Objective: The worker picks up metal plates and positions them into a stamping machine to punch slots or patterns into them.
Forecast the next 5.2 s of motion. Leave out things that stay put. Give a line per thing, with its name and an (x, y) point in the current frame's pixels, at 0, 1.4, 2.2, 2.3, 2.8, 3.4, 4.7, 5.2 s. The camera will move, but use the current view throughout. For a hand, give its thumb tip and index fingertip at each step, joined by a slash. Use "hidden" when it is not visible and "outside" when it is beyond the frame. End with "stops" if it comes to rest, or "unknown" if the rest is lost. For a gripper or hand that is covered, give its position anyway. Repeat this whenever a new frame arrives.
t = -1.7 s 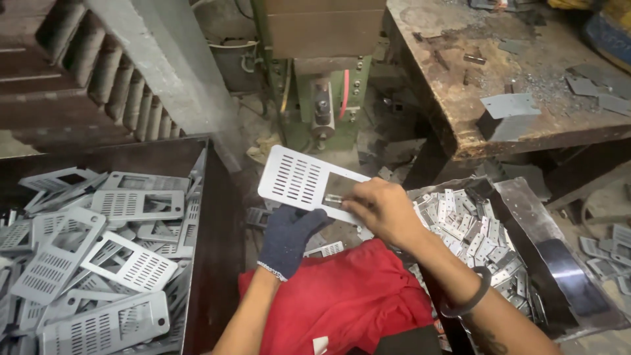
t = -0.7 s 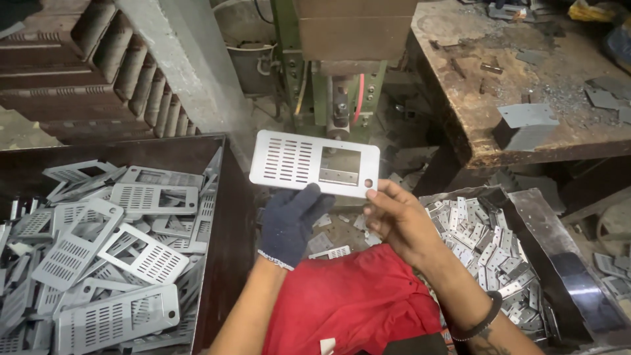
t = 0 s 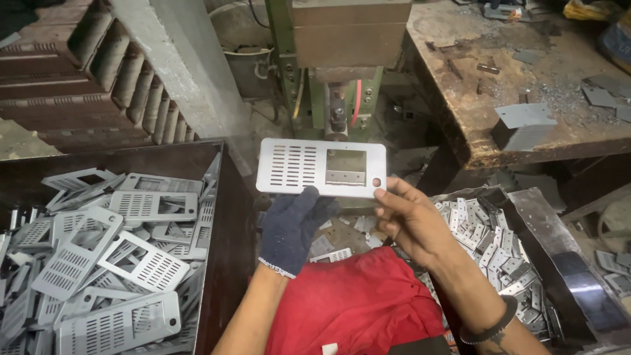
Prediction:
slotted metal plate: (321, 169) (323, 98) (319, 99) (318, 104) (324, 103) (333, 106) (291, 118) (302, 193)
small metal hinge: (345, 178) (347, 104) (341, 102) (342, 102) (347, 103) hidden hidden hidden
small gray square cover plate: (525, 115) (525, 115) (525, 115) (525, 115) (525, 115) (525, 115) (540, 120) (525, 110)
left hand: (307, 192)/(312, 182) (308, 118)/(318, 118) (306, 113)/(311, 112) (303, 115)/(308, 113) (286, 113)/(292, 112) (293, 116)/(300, 116) (291, 146)/(294, 134) unknown
right hand: (381, 192)/(380, 192) (386, 120)/(382, 112) (380, 108)/(379, 107) (381, 114)/(377, 106) (386, 109)/(385, 108) (400, 111)/(399, 112) (512, 134)/(560, 120) (506, 127)/(551, 115)

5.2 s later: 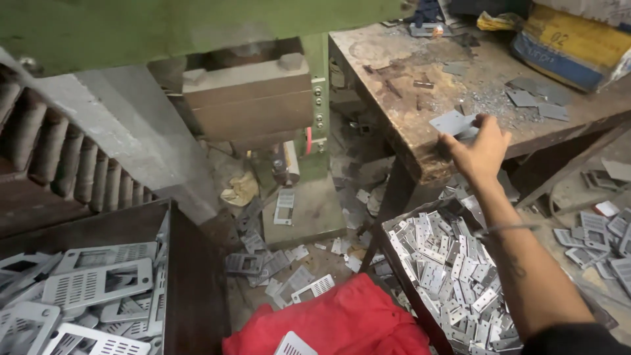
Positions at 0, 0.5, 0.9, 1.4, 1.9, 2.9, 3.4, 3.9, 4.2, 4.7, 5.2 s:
slotted metal plate: (254, 235) (276, 304) (298, 231) (308, 230) (308, 226) (323, 194) (290, 157) (285, 160) (286, 158) stops
small metal hinge: hidden hidden (281, 250) (289, 249) (286, 244) (274, 190) (268, 162) (263, 169) (265, 167) (266, 170) hidden
small gray square cover plate: (454, 122) (316, 228) (298, 255) (309, 254) (306, 251) (317, 219) (289, 169) (285, 172) (286, 170) (287, 172) (292, 162)
right hand: (443, 137)/(479, 121) (326, 251)/(346, 203) (308, 281)/(322, 227) (337, 235)/(341, 217) (330, 230)/(324, 225) (348, 197)/(347, 193) (314, 144)/(311, 143) (312, 145)/(312, 145) (314, 144)/(313, 141) (313, 146)/(314, 145) (319, 134)/(319, 133)

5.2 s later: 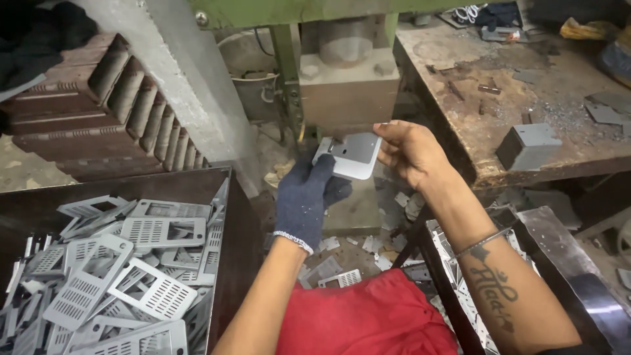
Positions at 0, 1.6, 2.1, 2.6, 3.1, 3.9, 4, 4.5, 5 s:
slotted metal plate: (128, 341) (128, 341) outside (153, 284) (257, 264) (340, 231) (336, 231) (347, 235) (343, 229)
small metal hinge: hidden hidden hidden hidden hidden hidden (447, 251) (413, 219) (363, 241)
left hand: (326, 158)/(332, 149) (182, 228)/(180, 226) (171, 339)/(169, 321) (125, 265)/(111, 259) (289, 242)/(303, 204) (329, 246)/(333, 231) (326, 249)/(328, 231) (342, 256)/(345, 243) (341, 256)/(343, 238)

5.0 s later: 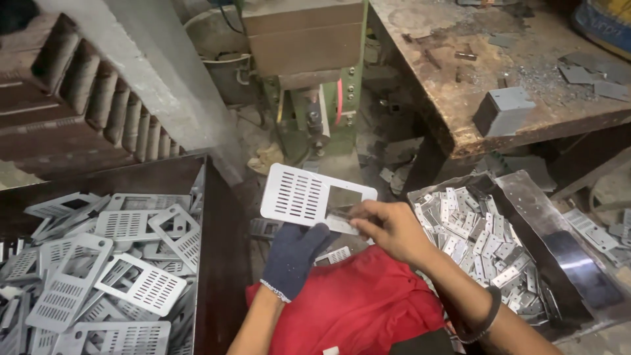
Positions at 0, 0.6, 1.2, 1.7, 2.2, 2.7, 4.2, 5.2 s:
slotted metal plate: (318, 200) (319, 196) (303, 184) (300, 185) (299, 178) (287, 99) (299, 102) (289, 110)
small metal hinge: (342, 212) (340, 212) (330, 195) (330, 195) (330, 187) (320, 107) hidden hidden
left hand: (321, 228)/(323, 211) (321, 222)/(323, 207) (305, 209)/(307, 193) (293, 209)/(302, 196) (294, 204)/(304, 198) (283, 123)/(291, 126) (266, 120)/(274, 114) (283, 137)/(264, 116)
right hand: (355, 221)/(352, 215) (356, 224)/(352, 220) (362, 205)/(359, 203) (363, 206)/(361, 202) (368, 198)/(361, 192) (362, 115)/(358, 112) (368, 107)/(366, 110) (416, 124)/(414, 129)

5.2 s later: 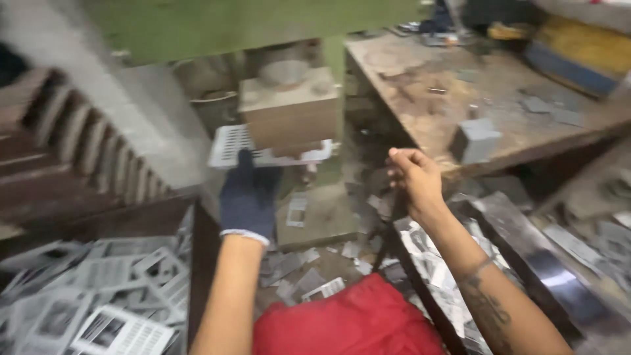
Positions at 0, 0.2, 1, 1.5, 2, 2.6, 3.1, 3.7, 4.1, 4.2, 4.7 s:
slotted metal plate: (270, 150) (259, 163) (305, 192) (337, 213) (337, 213) (342, 215) (344, 214) (341, 217) (341, 217) (343, 217) (346, 210)
small gray square cover plate: (480, 129) (484, 130) (483, 128) (341, 224) (338, 235) (341, 238) (343, 237) (340, 240) (339, 240) (341, 239) (346, 235)
left hand: (268, 173)/(249, 153) (245, 183)/(246, 172) unknown
right hand: (394, 152)/(393, 157) (457, 137)/(474, 134) (469, 138)/(505, 125) (354, 238)/(368, 190) (352, 247)/(363, 193) (364, 218)/(360, 210) (366, 219)/(363, 209) (364, 223)/(359, 212) (364, 223)/(359, 215) (365, 222)/(360, 214) (370, 215)/(364, 205)

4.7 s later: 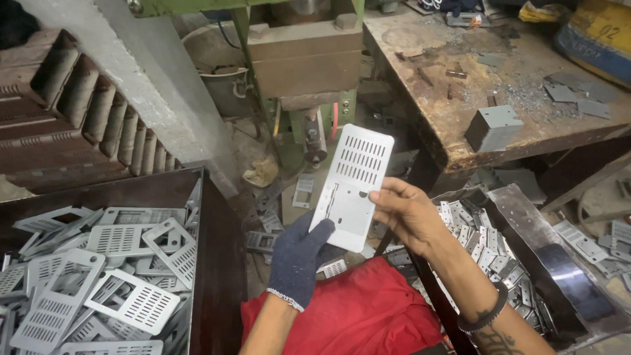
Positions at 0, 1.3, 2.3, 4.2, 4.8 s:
slotted metal plate: (352, 187) (319, 131) (318, 127) hidden hidden
small metal hinge: (331, 200) (301, 139) (301, 135) hidden hidden
small gray square cover plate: (352, 208) (325, 138) (325, 133) hidden hidden
slotted metal plate: (131, 298) (131, 298) (131, 298) (130, 278) (107, 248)
left hand: (327, 225)/(335, 216) (301, 154)/(308, 148) (308, 157)/(306, 142) (172, 290)/(162, 272) (112, 258)/(87, 258)
right hand: (375, 194)/(370, 184) (348, 116)/(346, 109) (345, 112)/(360, 112) unknown

